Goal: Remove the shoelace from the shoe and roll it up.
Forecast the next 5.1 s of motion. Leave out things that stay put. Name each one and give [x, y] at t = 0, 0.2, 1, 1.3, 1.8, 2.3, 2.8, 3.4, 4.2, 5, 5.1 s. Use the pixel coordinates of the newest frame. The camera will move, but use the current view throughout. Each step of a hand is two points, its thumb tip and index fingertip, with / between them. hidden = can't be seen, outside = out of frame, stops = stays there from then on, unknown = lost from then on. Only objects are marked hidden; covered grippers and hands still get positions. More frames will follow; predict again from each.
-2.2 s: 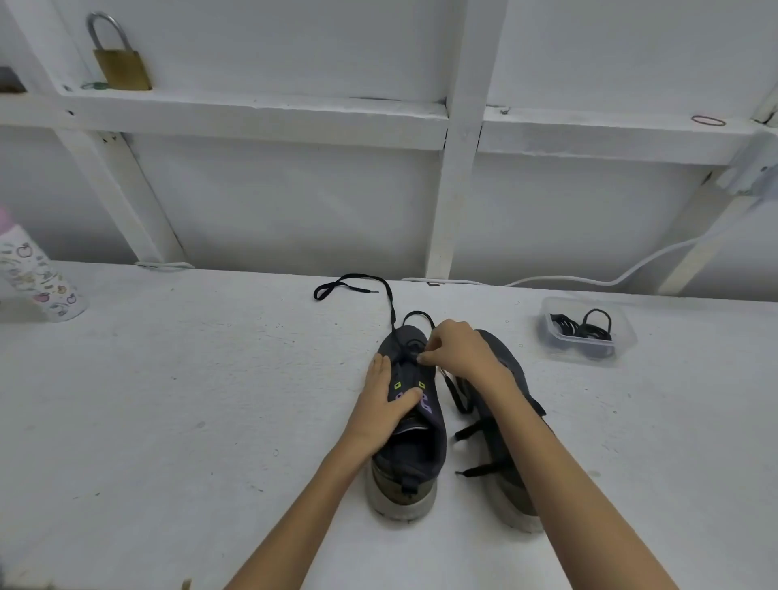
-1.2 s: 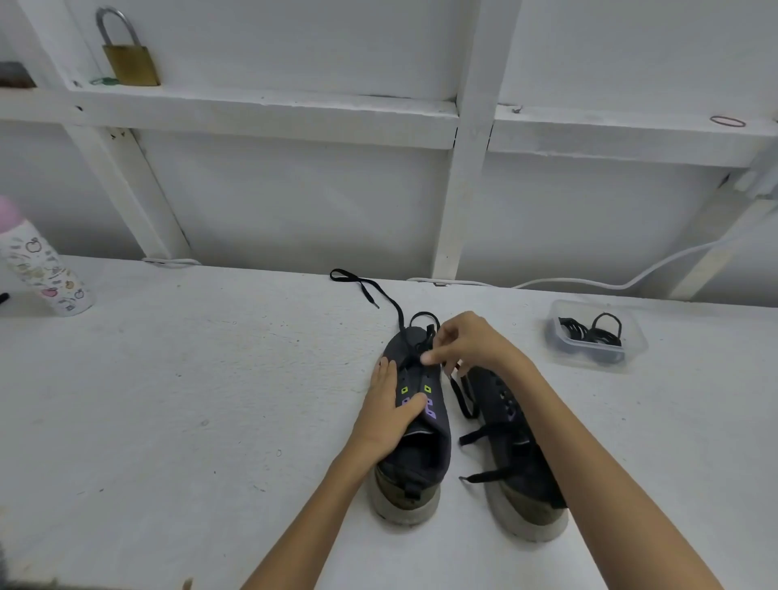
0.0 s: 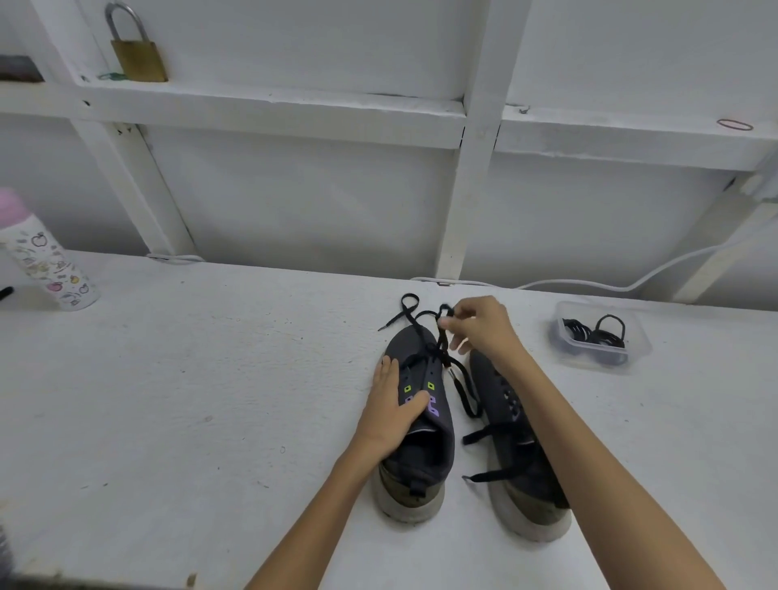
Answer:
left hand: [426, 389]/[395, 352] [426, 390]/[394, 352] [427, 390]/[393, 353] [427, 389]/[393, 352] [427, 390]/[395, 352] [427, 390]/[394, 353] [426, 389]/[394, 352] [425, 387]/[394, 352] [400, 365]/[400, 362] [402, 363]/[390, 362] [397, 360]/[392, 362]
right hand: [442, 321]/[454, 330] [425, 341]/[444, 344] [447, 322]/[456, 329] [423, 360]/[448, 362] [436, 318]/[452, 323] [463, 293]/[464, 299] [437, 356]/[443, 360] [441, 368]/[446, 367] [406, 383]/[424, 380] [401, 388]/[432, 354] [403, 390]/[432, 354]

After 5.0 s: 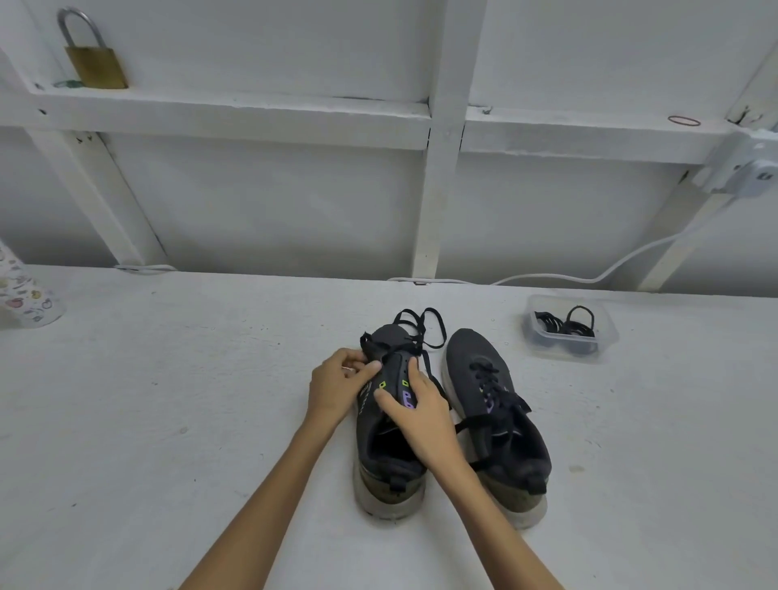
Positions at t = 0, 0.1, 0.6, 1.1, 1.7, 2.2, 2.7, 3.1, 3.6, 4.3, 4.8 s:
black flat shoelace: [407, 341] [406, 341] [402, 339] [389, 323] [393, 331] [388, 330] [387, 326] [390, 325] [388, 325] [383, 323] [363, 332]
left hand: [379, 363]/[367, 362] [374, 360]/[369, 362] [352, 312]/[347, 327] [332, 278]/[331, 287] [350, 302]/[348, 306] [381, 359]/[374, 363] [381, 349]/[371, 354] [367, 327]/[364, 333] [375, 357]/[373, 362] [376, 355]/[386, 359] [379, 289]/[399, 305]
right hand: [376, 387]/[408, 352] [378, 389]/[408, 352] [384, 388]/[414, 354] [384, 388]/[413, 354] [383, 388]/[413, 355] [384, 389]/[405, 355] [381, 389]/[404, 357] [384, 387]/[408, 356] [384, 388]/[401, 362] [382, 359]/[379, 357] [379, 391]/[382, 390]

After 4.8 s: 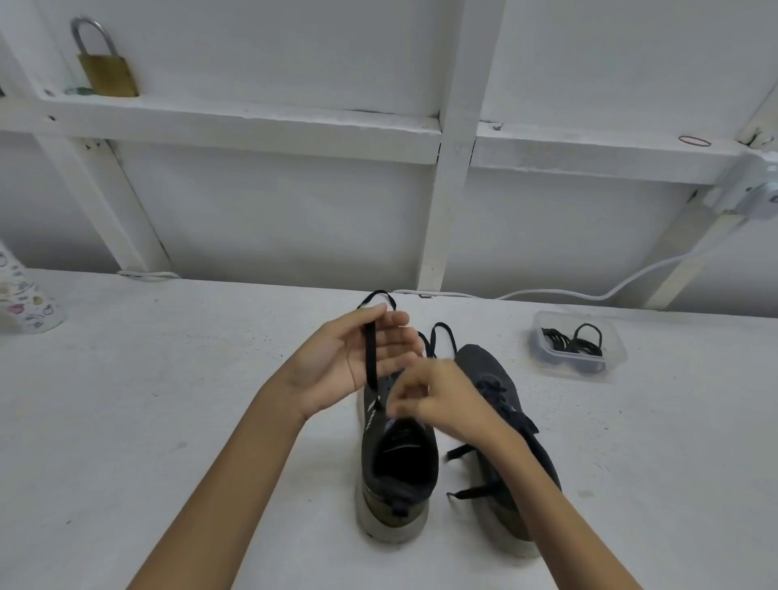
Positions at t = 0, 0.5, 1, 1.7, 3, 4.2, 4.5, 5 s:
black flat shoelace: [371, 350] [382, 356] [400, 366] [390, 348] [400, 369] [420, 389] [395, 361] [416, 373]
left hand: [389, 308]/[410, 326] [388, 309]/[432, 340] [423, 341]/[455, 356] [408, 340]/[432, 340] [378, 308]/[453, 359] [398, 324]/[471, 399] [364, 300]/[439, 344] [388, 304]/[472, 367]
right hand: [386, 410]/[388, 410] [398, 341]/[405, 344] [406, 343]/[390, 339] [403, 390]/[409, 404] [413, 396]/[409, 404] [427, 332]/[428, 354] [403, 428]/[408, 453] [422, 354]/[414, 359]

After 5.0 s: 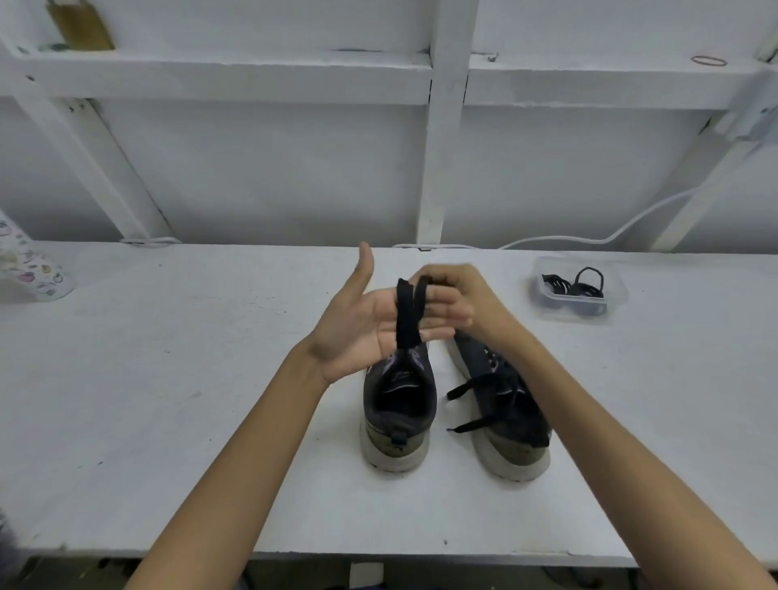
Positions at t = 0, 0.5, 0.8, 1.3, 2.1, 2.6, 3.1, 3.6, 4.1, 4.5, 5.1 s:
black flat shoelace: [410, 313] [389, 298] [418, 330] [391, 287] [411, 299] [417, 313] [429, 319] [414, 329] [416, 347] [409, 337] [496, 325]
left hand: [377, 243]/[464, 303] [364, 244]/[432, 279] [399, 266]/[472, 341] [357, 221]/[435, 252] [397, 252]/[460, 280] [403, 262]/[469, 305] [418, 270]/[476, 313] [416, 281]/[470, 316] [432, 286]/[438, 361] [435, 287]/[438, 329] [512, 273]/[497, 313]
right hand: [417, 297]/[409, 302] [405, 355]/[414, 376] [426, 256]/[424, 268] [411, 353]/[398, 366] [416, 302]/[415, 296] [417, 334]/[411, 342] [414, 348]/[423, 357] [460, 294]/[450, 279] [424, 329]/[425, 341] [417, 315]/[418, 319] [496, 298]/[493, 289]

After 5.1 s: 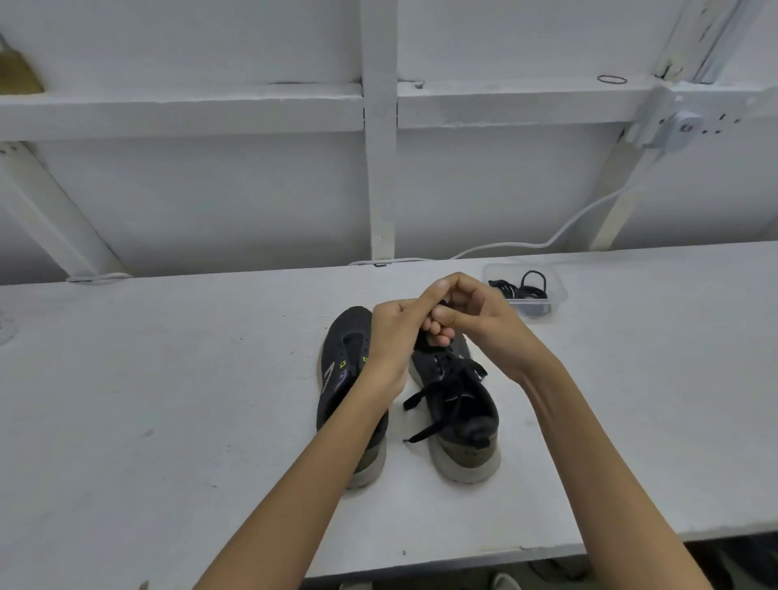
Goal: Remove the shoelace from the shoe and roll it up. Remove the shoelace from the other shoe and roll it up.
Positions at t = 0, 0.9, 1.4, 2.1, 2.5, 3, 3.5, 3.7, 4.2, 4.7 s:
black flat shoelace: [429, 336] [552, 344] stops
black flat shoelace: [447, 376] [447, 376] [447, 376] [441, 376] [442, 382] [453, 362] [459, 359] [450, 356] [432, 354] [441, 364]
left hand: [443, 285]/[431, 324] [546, 335]/[537, 331] [550, 303]/[545, 297] [444, 369]/[443, 367] [431, 375]/[435, 372] [448, 391]/[451, 357] [440, 365]/[439, 363] [422, 327]/[426, 326] [322, 265]/[326, 272] [455, 379]/[449, 369]
right hand: [431, 310]/[427, 302] [550, 336]/[559, 332] [557, 318]/[556, 301] [461, 375]/[459, 364] [459, 394]/[458, 376] [461, 346]/[464, 346] [495, 294]/[497, 275] [473, 360]/[481, 357] [463, 382]/[468, 369] [463, 371]/[464, 372]

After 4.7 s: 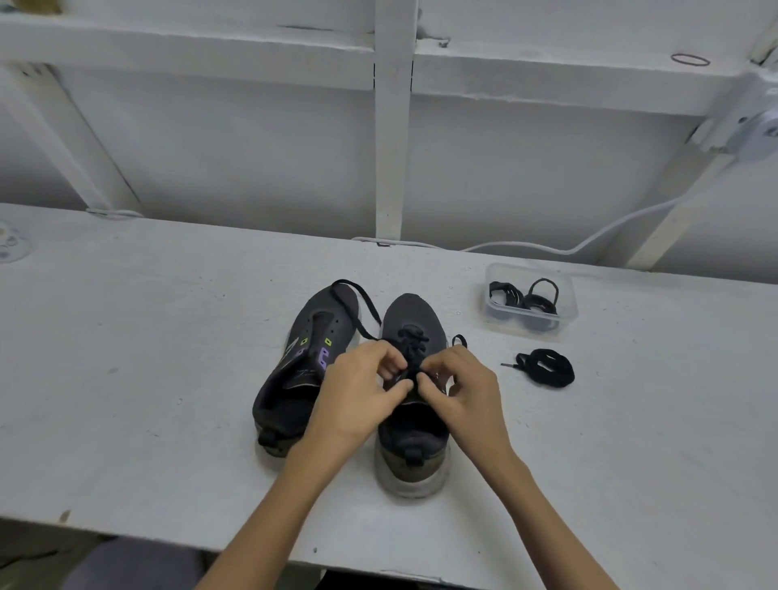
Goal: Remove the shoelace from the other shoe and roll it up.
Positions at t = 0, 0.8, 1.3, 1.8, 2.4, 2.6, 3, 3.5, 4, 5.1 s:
black flat shoelace: [411, 362] [413, 362] [412, 357] [409, 356] [410, 353] [409, 349] [413, 347] [418, 337] [417, 360] [440, 353]
left hand: [411, 383]/[407, 371] [406, 373]/[403, 367] [402, 368]/[400, 370] [402, 361]/[406, 351] [403, 360]/[408, 353] [405, 359]/[403, 354] [391, 351]/[390, 354] [373, 299]/[368, 289] [318, 268]/[315, 240] [410, 378]/[420, 366]
right hand: [421, 376]/[422, 377] [419, 380]/[422, 381] [423, 357]/[417, 370] [418, 363]/[411, 361] [415, 360]/[414, 367] [413, 358]/[415, 367] [430, 355]/[433, 369] [436, 344]/[437, 349] [519, 297]/[507, 292] [494, 299]/[492, 303]

